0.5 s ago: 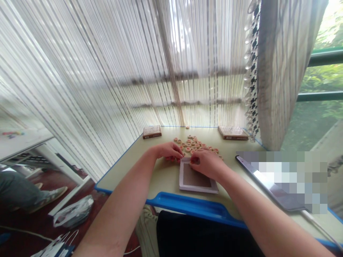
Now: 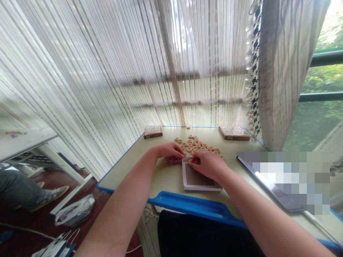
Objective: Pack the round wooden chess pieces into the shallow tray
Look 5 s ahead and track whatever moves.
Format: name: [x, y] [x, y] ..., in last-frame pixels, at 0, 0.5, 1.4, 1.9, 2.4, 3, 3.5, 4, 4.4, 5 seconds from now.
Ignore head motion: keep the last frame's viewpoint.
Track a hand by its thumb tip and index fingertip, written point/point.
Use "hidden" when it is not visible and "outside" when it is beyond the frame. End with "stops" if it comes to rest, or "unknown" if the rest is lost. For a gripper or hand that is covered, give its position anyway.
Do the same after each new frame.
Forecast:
left hand: [185, 158]/[185, 159] [185, 158]/[184, 160] [180, 142]/[182, 139] [182, 146]/[182, 144] [182, 149]/[183, 147] [185, 149]/[180, 148] [180, 148]/[180, 147] [178, 147]/[180, 146] [177, 144]/[183, 141] [183, 152]/[184, 152]
right hand: [192, 162]/[194, 162] [190, 165]/[187, 162] [193, 158]/[191, 153] [197, 156]/[193, 153] [201, 152]/[194, 151] [200, 153]/[195, 155] [198, 152]/[195, 152] [198, 153]/[199, 152] stops

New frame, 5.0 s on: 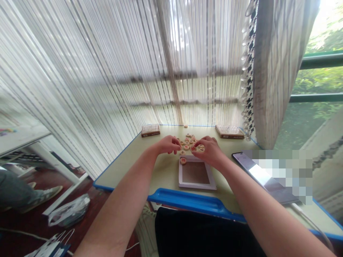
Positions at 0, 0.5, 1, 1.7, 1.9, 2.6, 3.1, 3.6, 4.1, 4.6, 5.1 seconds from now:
round wooden chess piece: [193, 149] [188, 167] [184, 168] stops
round wooden chess piece: hidden hidden hidden hidden hidden hidden hidden [180, 142] [184, 143] [186, 146] [187, 148]
left hand: [180, 149]/[182, 150] [178, 146]/[179, 148] [175, 138]/[173, 141] [175, 138]/[173, 141] [175, 139]/[173, 142] [175, 143]/[179, 141] [181, 147]/[181, 144] [182, 144]/[181, 137] [186, 148]/[187, 141] [187, 150]/[189, 145] [187, 147]/[189, 145]
right hand: [194, 151]/[195, 148] [190, 167]/[190, 164] [186, 169]/[186, 166] [186, 168]/[184, 164] [186, 167]/[186, 165] [185, 167]/[184, 164] [185, 167]/[183, 165] [189, 153]/[188, 150] [191, 149]/[187, 143] [190, 150]/[189, 146] [189, 151]/[189, 147]

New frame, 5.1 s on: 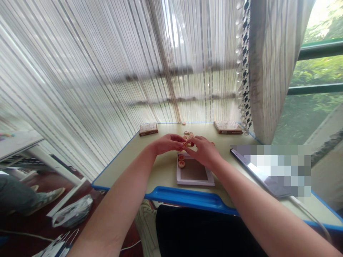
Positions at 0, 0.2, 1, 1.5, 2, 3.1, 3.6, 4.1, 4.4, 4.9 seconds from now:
round wooden chess piece: [185, 145] [183, 150] [181, 156] stops
left hand: [184, 144]/[186, 142] [180, 135]/[181, 135] [177, 133]/[181, 135] [177, 133]/[180, 134] [178, 137]/[178, 136] [187, 139]/[188, 140] [180, 142]/[186, 142] [176, 139]/[180, 136] [177, 141]/[183, 140] [176, 142]/[184, 140]
right hand: [186, 148]/[186, 144] [185, 154]/[185, 150] [182, 158]/[182, 155] [183, 155]/[183, 152] [203, 142]/[201, 139] [197, 141]/[194, 141] [198, 141]/[196, 142] [197, 143]/[196, 144] stops

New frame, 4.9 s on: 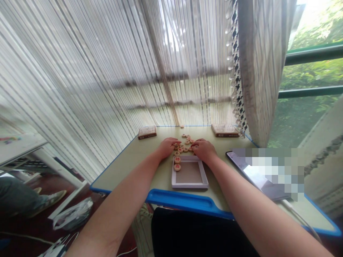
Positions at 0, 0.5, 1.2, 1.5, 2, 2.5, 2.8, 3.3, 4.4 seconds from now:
round wooden chess piece: hidden hidden hidden hidden hidden hidden hidden [186, 149] [186, 163]
left hand: [173, 145]/[181, 143] [175, 145]/[181, 145] [177, 144]/[181, 141] [179, 145]/[184, 143] [179, 146]/[181, 146] [179, 146]/[180, 144] [178, 146]/[180, 143] [179, 143]/[178, 138] [174, 140]/[170, 135]
right hand: [194, 146]/[191, 147] [194, 146]/[191, 147] [191, 140]/[192, 143] [186, 150]/[184, 150] [187, 156]/[182, 157] [183, 158]/[180, 155] [180, 160]/[178, 159] [186, 150]/[183, 148] [187, 165]/[188, 163]

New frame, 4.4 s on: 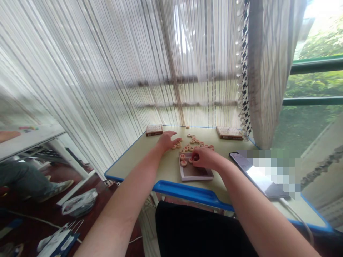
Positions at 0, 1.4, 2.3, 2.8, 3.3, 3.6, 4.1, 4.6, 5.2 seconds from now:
round wooden chess piece: [191, 160] [183, 162] stops
round wooden chess piece: hidden hidden hidden [211, 148] [193, 167] [192, 167] [186, 169] stops
right hand: [192, 161]/[193, 160] [191, 153]/[188, 151] [211, 148]/[210, 144] [211, 149]/[211, 145] [194, 168]/[192, 163] [193, 169]/[194, 166] [186, 171]/[189, 169] [190, 167]/[189, 168] [189, 165]/[186, 166]

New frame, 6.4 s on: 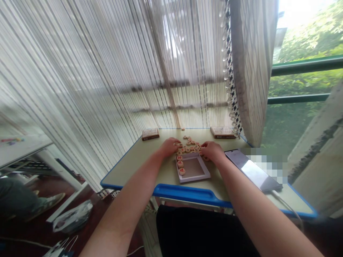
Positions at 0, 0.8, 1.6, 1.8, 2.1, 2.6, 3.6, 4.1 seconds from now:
left hand: [179, 146]/[181, 144] [178, 144]/[178, 142] [178, 143]/[179, 140] [178, 143]/[180, 143] [179, 142]/[179, 144] [173, 142]/[176, 143] [185, 150]/[186, 147] [182, 148]/[180, 145]
right hand: [203, 149]/[202, 148] [201, 151]/[202, 151] [194, 145]/[191, 142] [195, 144]/[193, 142] [193, 147]/[191, 149] [200, 147]/[195, 147] [196, 155]/[192, 153] [198, 152]/[194, 151]

